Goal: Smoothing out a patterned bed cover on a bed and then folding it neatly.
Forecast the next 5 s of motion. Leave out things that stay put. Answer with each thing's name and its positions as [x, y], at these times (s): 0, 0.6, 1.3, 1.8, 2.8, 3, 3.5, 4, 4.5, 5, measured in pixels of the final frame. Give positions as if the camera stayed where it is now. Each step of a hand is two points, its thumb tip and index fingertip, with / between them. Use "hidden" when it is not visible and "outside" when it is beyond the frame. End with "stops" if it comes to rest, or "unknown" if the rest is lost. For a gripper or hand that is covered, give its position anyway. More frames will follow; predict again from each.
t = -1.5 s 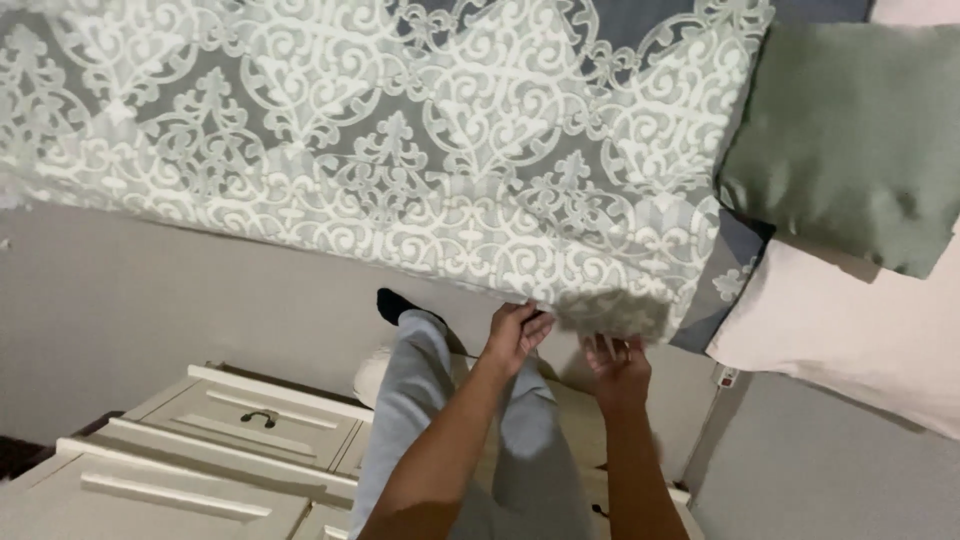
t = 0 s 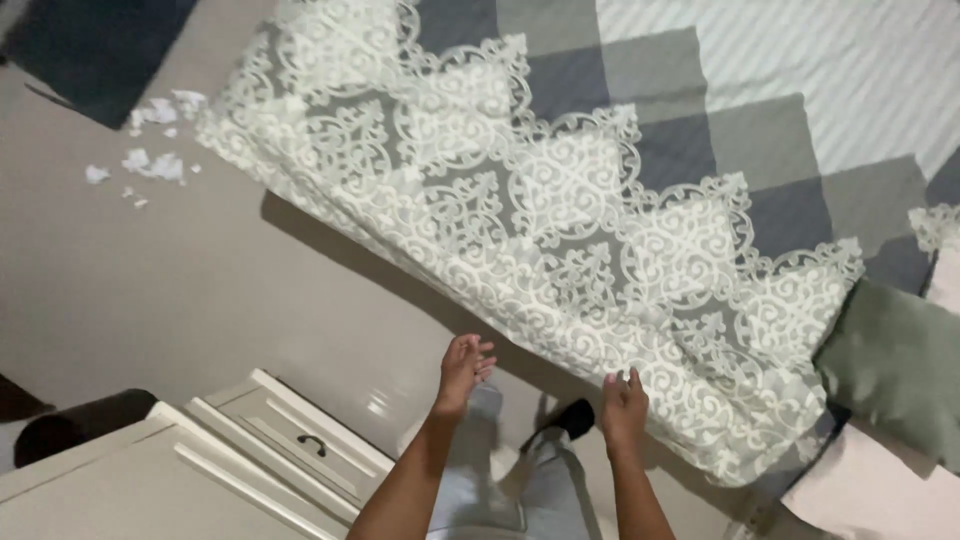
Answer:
left hand: [474, 338]/[479, 338] [216, 290]/[250, 277] outside outside outside outside outside outside outside outside
right hand: [613, 376]/[633, 370] [414, 265]/[429, 242] [75, 69]/[82, 35] outside outside outside outside outside outside outside

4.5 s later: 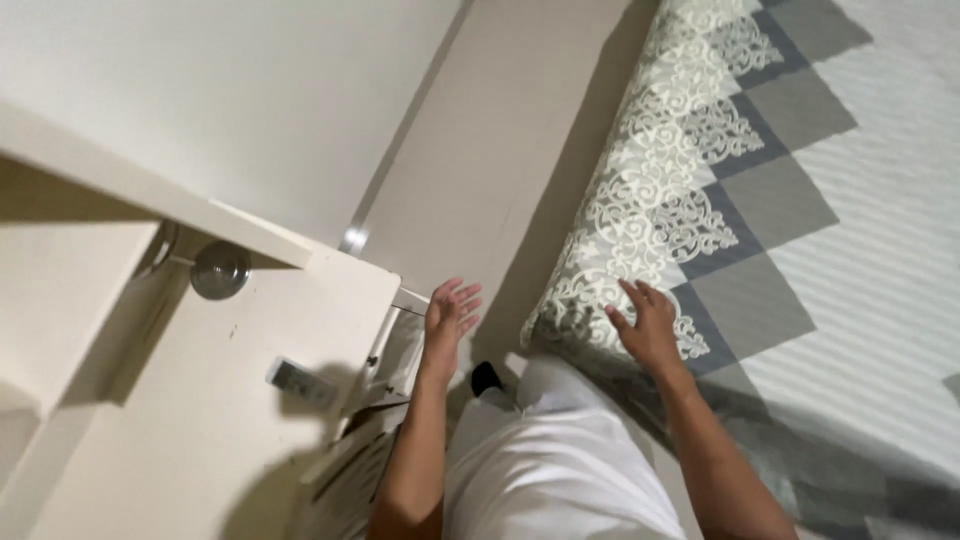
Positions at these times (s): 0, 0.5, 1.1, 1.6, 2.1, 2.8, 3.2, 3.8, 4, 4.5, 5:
left hand: [449, 291]/[456, 281] [478, 203]/[488, 207] [583, 32]/[585, 53] [709, 1]/[699, 38] [746, 116]/[735, 143] [720, 268]/[705, 288] [732, 384]/[720, 394] outside outside outside outside
right hand: [607, 307]/[619, 281] [607, 266]/[626, 253] [706, 93]/[732, 95] [717, 134]/[734, 161] [642, 250]/[648, 283] [605, 427]/[606, 462] [587, 436]/[584, 470] outside outside outside outside

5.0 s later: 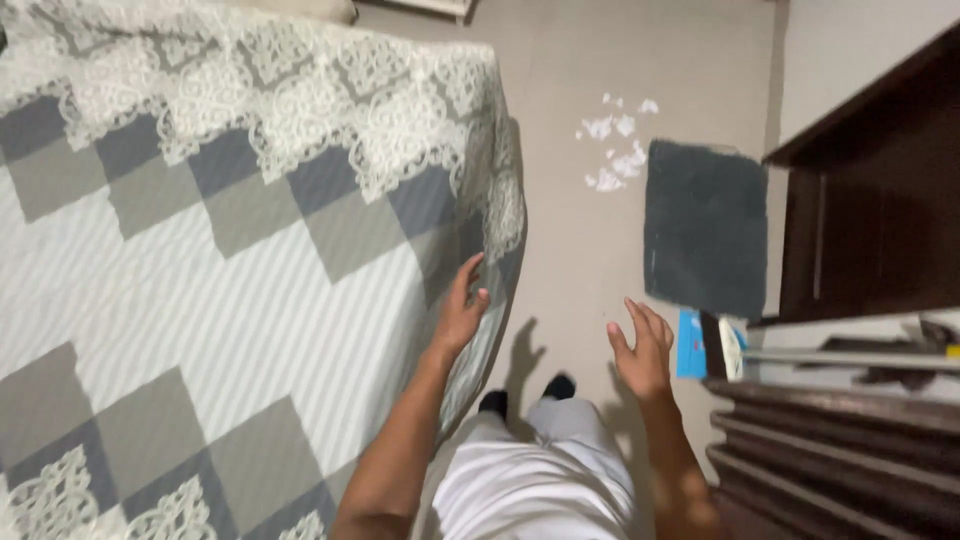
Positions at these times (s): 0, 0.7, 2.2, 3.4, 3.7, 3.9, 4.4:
grey and white patterned bed cover: [225, 270] [225, 270] [225, 270] [172, 120] [178, 127] [170, 117] [216, 144]
left hand: [489, 283]/[480, 255] [547, 68]/[525, 67] outside [200, 16]/[213, 14] [199, 12]/[204, 9] outside [189, 1]/[186, 3]
right hand: [610, 323]/[625, 298] [652, 91]/[661, 65] outside outside outside outside outside

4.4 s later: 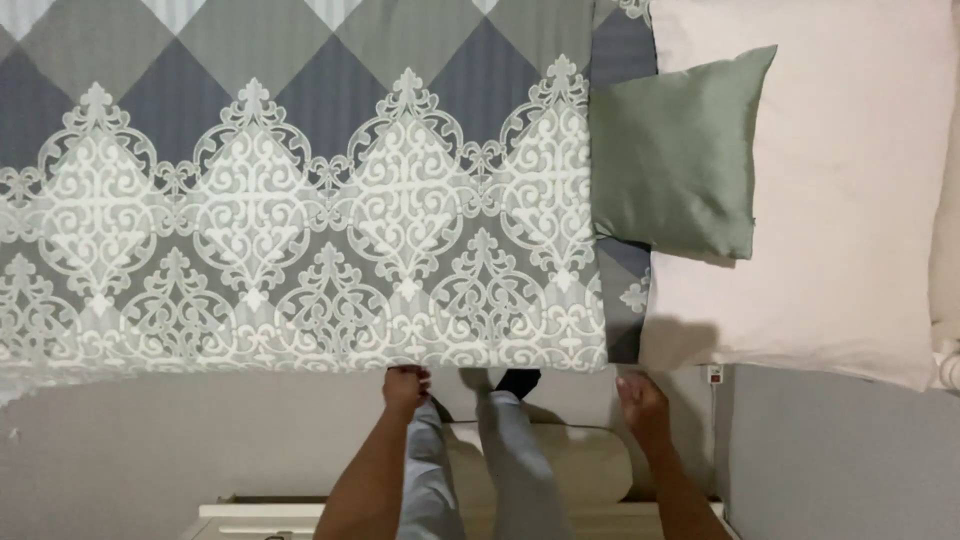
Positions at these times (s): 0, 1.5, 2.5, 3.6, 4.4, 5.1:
grey and white patterned bed cover: [300, 165] [309, 212] [292, 203] [379, 36] stops
left hand: [415, 373]/[424, 371] [457, 431]/[459, 438] [433, 378]/[438, 407] [307, 489]/[312, 487] outside outside
right hand: [621, 384]/[623, 387] [607, 344]/[617, 338] [617, 299]/[625, 305] [479, 435]/[506, 408] [237, 451]/[251, 423] outside

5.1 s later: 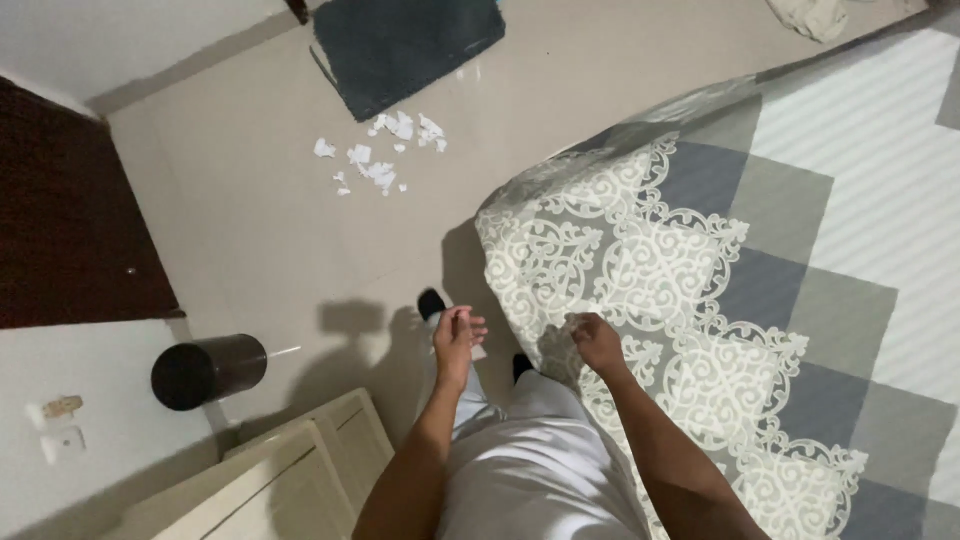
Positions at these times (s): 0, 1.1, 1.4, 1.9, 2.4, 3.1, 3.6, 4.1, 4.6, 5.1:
grey and white patterned bed cover: [765, 285] [673, 239] [682, 211] [730, 224] [734, 212] [769, 198] [773, 259] [779, 251] [790, 228] [789, 245]
left hand: [462, 313]/[469, 309] [463, 139]/[460, 147] [485, 158]/[469, 175] [472, 113]/[510, 142] [482, 37]/[470, 60] [537, 115]/[538, 110] [540, 149]/[571, 146] [503, 148]/[500, 142] [493, 139]/[498, 156] [483, 153]/[515, 150]
right hand: [575, 327]/[580, 316] [517, 232]/[493, 251] [522, 218]/[504, 219] [532, 231]/[513, 224] [487, 218]/[482, 221] [508, 124]/[512, 136] [520, 175]/[548, 177] [534, 169]/[545, 173] [518, 101]/[546, 164] [522, 161]/[529, 170]

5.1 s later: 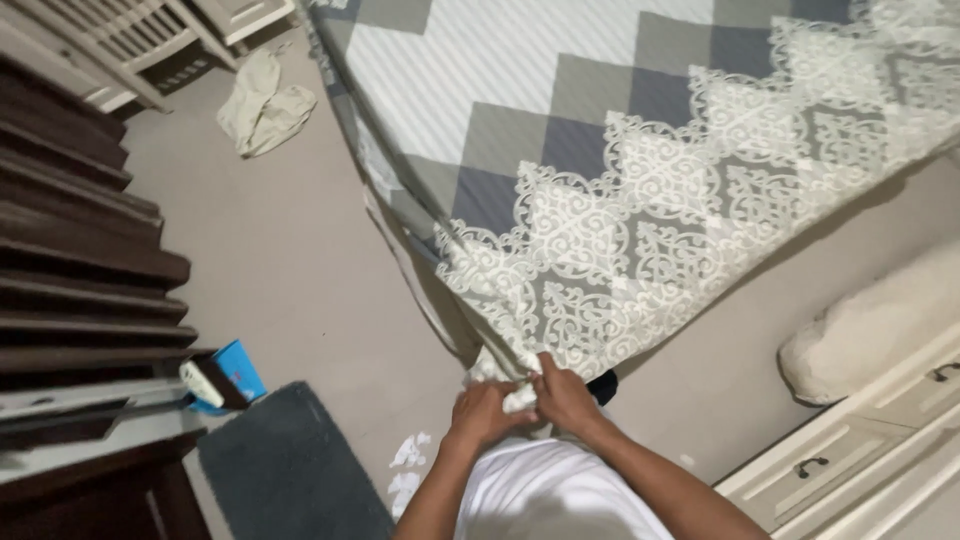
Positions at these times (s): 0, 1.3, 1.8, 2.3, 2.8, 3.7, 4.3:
grey and white patterned bed cover: [600, 150] [595, 178] [598, 182] [612, 188] [578, 217] [609, 221] [576, 230]
left hand: [539, 418]/[516, 383] [506, 437]/[502, 432] [522, 401]/[519, 399] [515, 367]/[502, 383] [411, 433]/[401, 425] [506, 418]/[506, 413] [501, 428]/[499, 424]
right hand: [533, 377]/[537, 368] [544, 364]/[542, 343] [572, 386]/[551, 349] [512, 426]/[493, 392] [506, 439]/[493, 415] [566, 415]/[566, 401] [550, 378]/[578, 392]

